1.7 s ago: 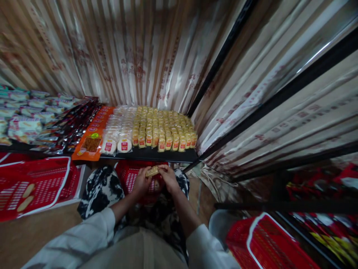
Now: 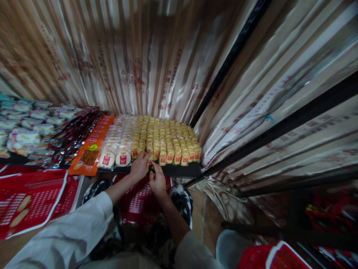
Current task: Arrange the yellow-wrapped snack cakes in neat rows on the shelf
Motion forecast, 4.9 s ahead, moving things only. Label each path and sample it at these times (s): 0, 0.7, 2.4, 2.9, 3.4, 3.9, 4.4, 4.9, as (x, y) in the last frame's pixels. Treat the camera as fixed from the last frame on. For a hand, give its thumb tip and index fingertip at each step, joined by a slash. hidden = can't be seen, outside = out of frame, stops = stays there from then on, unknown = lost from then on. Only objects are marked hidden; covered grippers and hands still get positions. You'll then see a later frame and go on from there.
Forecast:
yellow-wrapped snack cake: hidden hidden hidden hidden hidden (147, 191) (148, 179) (152, 162)

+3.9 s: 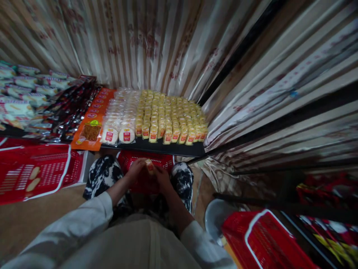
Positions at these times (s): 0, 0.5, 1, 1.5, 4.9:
yellow-wrapped snack cake: (150, 167) (152, 159) (159, 142) (163, 137) (162, 136)
left hand: (149, 163)/(149, 161) (150, 157)/(151, 152) (158, 139)/(159, 132) (162, 136)/(164, 130) unknown
right hand: (153, 167)/(152, 166) (160, 161)/(159, 157) (167, 147)/(164, 138) (170, 148)/(166, 138) unknown

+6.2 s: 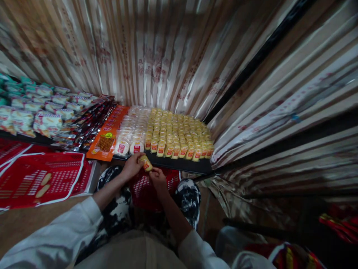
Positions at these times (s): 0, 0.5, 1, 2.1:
yellow-wrapped snack cake: (145, 162) (146, 149) stops
left hand: (143, 162)/(145, 156) (143, 146)/(144, 140) (147, 145)/(150, 140) (148, 153)/(150, 146)
right hand: (151, 172)/(151, 169) (153, 158)/(152, 147) (155, 158)/(154, 148) (155, 157)/(155, 148)

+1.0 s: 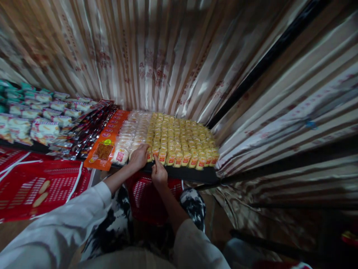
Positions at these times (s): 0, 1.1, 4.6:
left hand: (147, 152)/(150, 147) (148, 161)/(150, 153) (151, 187)/(150, 189)
right hand: (155, 166)/(154, 155) (155, 166)/(155, 156) (148, 195)/(148, 195)

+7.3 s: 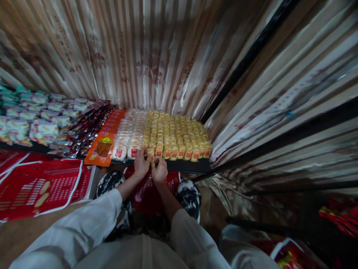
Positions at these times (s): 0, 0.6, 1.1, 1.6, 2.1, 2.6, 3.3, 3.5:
left hand: (149, 156)/(147, 148) (151, 153)/(149, 147) (150, 156)/(149, 154) (151, 156)/(151, 156) (147, 151)/(144, 145) (148, 150)/(146, 144) (151, 155)/(151, 153) (151, 155)/(151, 153)
right hand: (155, 162)/(154, 159) (157, 158)/(156, 156) (159, 159)/(159, 154) (156, 160)/(153, 153) (154, 159)/(153, 153) (156, 157)/(154, 154) (161, 159)/(160, 151) (162, 160)/(161, 149)

